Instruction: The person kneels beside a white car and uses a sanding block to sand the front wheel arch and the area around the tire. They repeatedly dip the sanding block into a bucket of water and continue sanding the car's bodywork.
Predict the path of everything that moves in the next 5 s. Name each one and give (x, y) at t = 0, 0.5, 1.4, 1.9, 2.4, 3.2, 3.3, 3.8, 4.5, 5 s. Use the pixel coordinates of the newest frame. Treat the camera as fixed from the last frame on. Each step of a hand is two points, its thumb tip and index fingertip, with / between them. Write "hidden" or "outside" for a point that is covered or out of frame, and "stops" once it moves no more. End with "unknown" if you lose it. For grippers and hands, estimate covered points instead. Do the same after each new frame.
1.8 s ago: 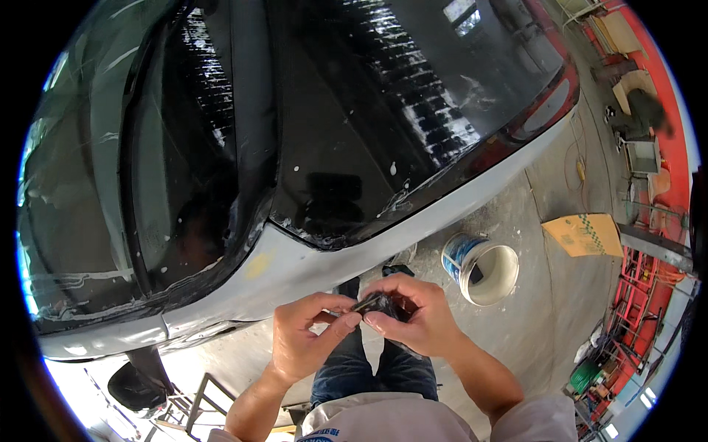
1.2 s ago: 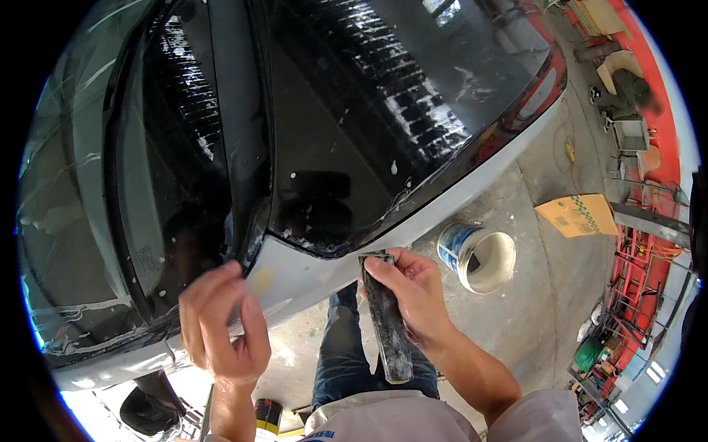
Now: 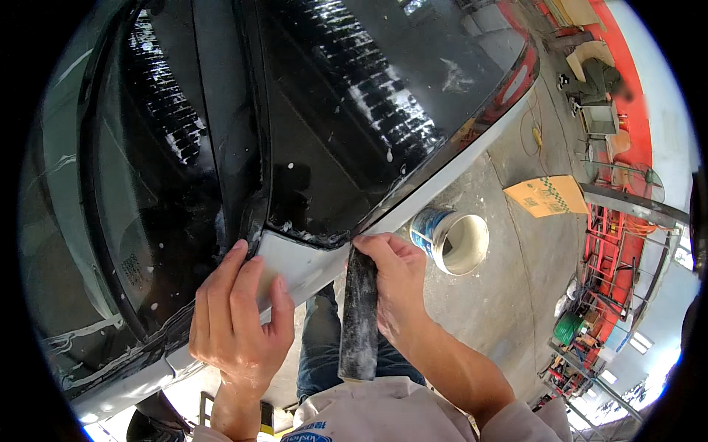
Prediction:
black sandpaper-wrapped sanding block: (360, 313) (354, 310) (311, 326) (323, 317) (424, 288) (415, 313) (410, 320) (377, 315) (346, 292) (340, 286)
left hand: (270, 275)/(253, 261) (267, 276)/(254, 261) (267, 273)/(254, 255) (266, 275)/(256, 255) (306, 284)/(312, 269) (342, 314)/(348, 298) (376, 336)/(397, 309) (382, 334)/(356, 312) (313, 311)/(320, 290) (299, 306)/(310, 276)
right hand: (354, 242)/(349, 249) (355, 242)/(349, 246) (346, 247)/(340, 253) (354, 244)/(349, 247) (437, 231)/(432, 240) (398, 262)/(396, 274) (388, 266)/(385, 278) (372, 324)/(375, 292) (353, 301)/(325, 287) (345, 296)/(320, 271)

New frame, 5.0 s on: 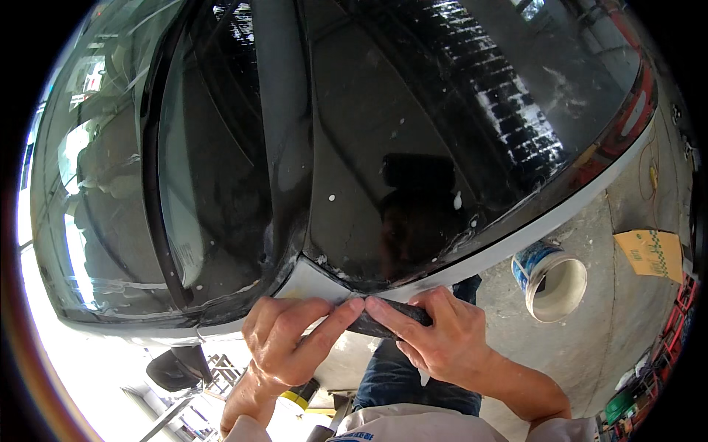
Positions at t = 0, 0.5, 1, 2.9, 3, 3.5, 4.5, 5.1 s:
black sandpaper-wrapped sanding block: (387, 318) (365, 316) (381, 321) (380, 310) (380, 319) (382, 315) (478, 353) (534, 314)
left hand: (342, 323)/(354, 302) (328, 313)/(335, 294) (333, 316)/(343, 297) (351, 308)/(305, 265) (353, 309)/(306, 267) (353, 309)/(309, 268) (334, 305)/(344, 289) (477, 285)/(501, 257)
right hand: (396, 326)/(368, 300) (391, 339)/(355, 293) (397, 342)/(364, 295) (379, 340)/(356, 266) (375, 341)/(354, 265) (385, 339)/(360, 271) (466, 370)/(467, 340) (534, 286)/(530, 280)

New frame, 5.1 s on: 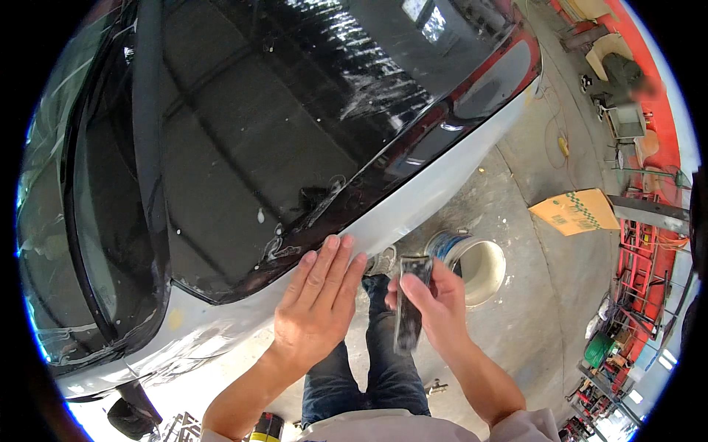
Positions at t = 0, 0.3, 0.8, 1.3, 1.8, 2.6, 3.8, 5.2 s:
black sandpaper-wrapped sanding block: (410, 304) (402, 274) (401, 270) (396, 273) (372, 281) (353, 284) (292, 332) (244, 349)
left hand: (344, 289)/(355, 259) (341, 292)/(347, 277) (337, 298)/(341, 284) (342, 305)/(346, 290) (305, 332)/(305, 320) (262, 351)/(262, 349) (291, 379)/(289, 372) (240, 371)/(235, 363)
right hand: (400, 278)/(398, 273) (383, 233)/(380, 241) (373, 214)/(372, 234) (378, 215)/(380, 224) (382, 214)/(379, 224) (373, 224)/(374, 234) (304, 270)/(306, 277) (273, 288)/(271, 298)

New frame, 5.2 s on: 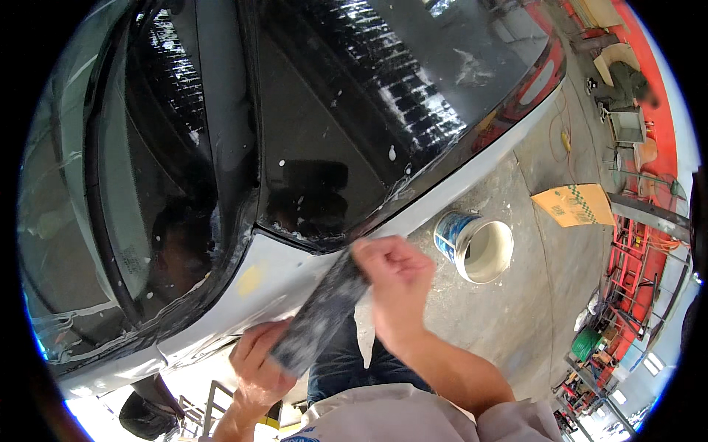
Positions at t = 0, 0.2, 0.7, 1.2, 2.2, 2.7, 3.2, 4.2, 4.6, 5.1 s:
black sandpaper-wrapped sanding block: (321, 313) (360, 297) (444, 308) (437, 316) (385, 314) (392, 289) (388, 260) (380, 260) (366, 268) (340, 278)
left hand: (291, 344)/(289, 334) (286, 336)/(295, 327) (337, 285)/(356, 263) (334, 287)/(352, 264) (356, 317)/(355, 308) (342, 306)/(339, 296) (342, 305)/(343, 294) (340, 307)/(344, 295) (344, 307)/(347, 295) (338, 313)/(338, 300)
right hand: (359, 239)/(354, 252) (391, 228)/(387, 231) (451, 256)/(453, 258) (430, 269)/(428, 269) (365, 324)/(366, 306) (383, 297)/(368, 284) (377, 259)/(367, 247) (371, 257)/(359, 244) (357, 265)/(346, 249) (337, 281)/(323, 258)

